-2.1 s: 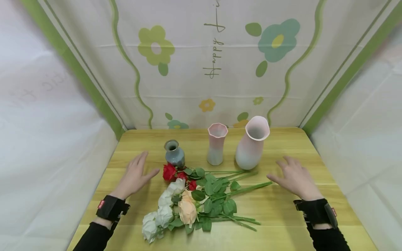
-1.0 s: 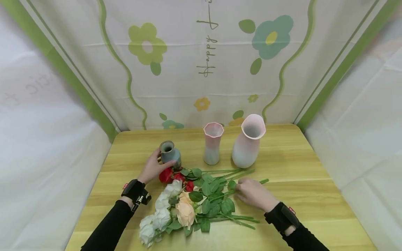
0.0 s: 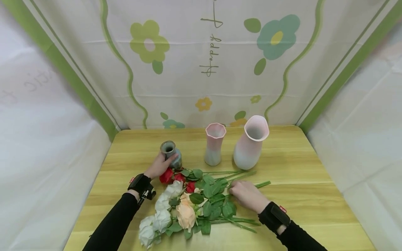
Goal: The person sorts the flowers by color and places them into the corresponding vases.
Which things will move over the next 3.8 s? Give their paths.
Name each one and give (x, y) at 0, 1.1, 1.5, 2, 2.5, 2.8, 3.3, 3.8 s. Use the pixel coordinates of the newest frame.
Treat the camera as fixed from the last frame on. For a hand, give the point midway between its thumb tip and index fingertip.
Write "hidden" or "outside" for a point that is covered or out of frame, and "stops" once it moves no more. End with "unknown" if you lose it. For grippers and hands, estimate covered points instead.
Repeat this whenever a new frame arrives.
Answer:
peach rose with leafy stem: (210, 201) (218, 187) (220, 175) (229, 154) (246, 138) (249, 138) (265, 137) (269, 136)
right hand: (232, 197) (246, 182) (247, 174) (249, 168) (250, 164) (249, 163) (251, 157) (248, 150)

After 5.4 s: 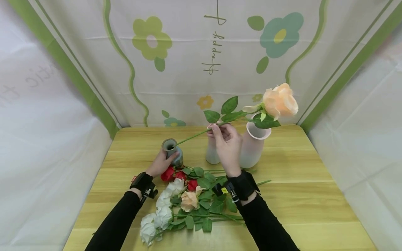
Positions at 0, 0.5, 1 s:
peach rose with leafy stem: (234, 119) (217, 115) hidden
right hand: (215, 129) (201, 127) unknown

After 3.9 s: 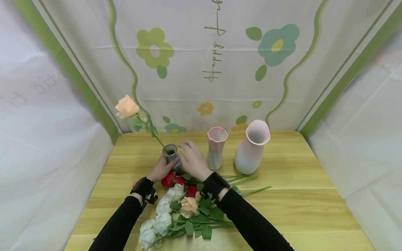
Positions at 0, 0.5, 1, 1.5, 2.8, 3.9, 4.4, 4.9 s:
peach rose with leafy stem: (209, 202) (209, 202) (209, 202) (209, 202) (217, 204) (219, 205) (222, 192) (224, 181)
right hand: (176, 149) (198, 166) (226, 179) (235, 198) (234, 205) (235, 202) (235, 195) (235, 187)

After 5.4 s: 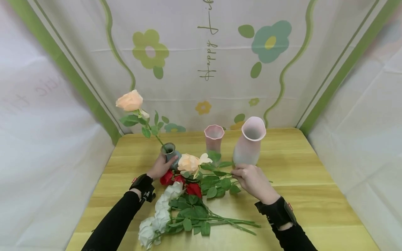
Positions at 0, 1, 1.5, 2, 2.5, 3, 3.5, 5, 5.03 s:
peach rose with leafy stem: (218, 170) (228, 147) (241, 139) (254, 142) (260, 143) (267, 142) (270, 141) (248, 124) (246, 123)
right hand: (232, 178) (236, 165) (239, 163) (244, 161) (248, 162) (250, 160) (249, 157) (229, 134) (228, 134)

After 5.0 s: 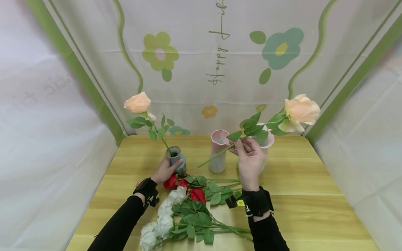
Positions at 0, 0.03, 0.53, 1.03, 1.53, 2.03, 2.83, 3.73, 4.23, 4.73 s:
peach rose with leafy stem: (259, 130) (257, 130) (246, 119) (226, 113) (193, 118) (181, 118) (161, 129) (167, 124) stops
left hand: (179, 155) (179, 155) (179, 155) (179, 155) (179, 155) (180, 156) (180, 159) (179, 156) (179, 155) (170, 156)
right hand: (238, 140) (237, 140) (226, 134) (207, 128) (184, 136) (176, 139) (172, 141) (194, 153) (213, 176) (225, 188)

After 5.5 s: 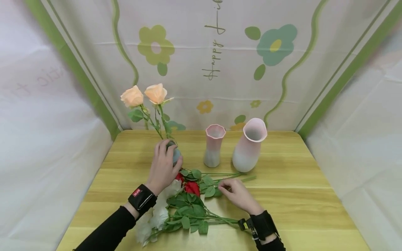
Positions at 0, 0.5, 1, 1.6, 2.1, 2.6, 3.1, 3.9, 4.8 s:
white rose with leafy stem: (191, 202) (191, 202) (191, 202) (191, 203) (193, 199) (197, 197) (208, 200) (222, 197) (231, 171)
left hand: (178, 153) (195, 146) (208, 141) (216, 138) stops
right hand: (218, 191) (215, 198) (209, 207) (213, 217) (216, 210) (221, 203) (226, 203) (243, 191) (252, 177)

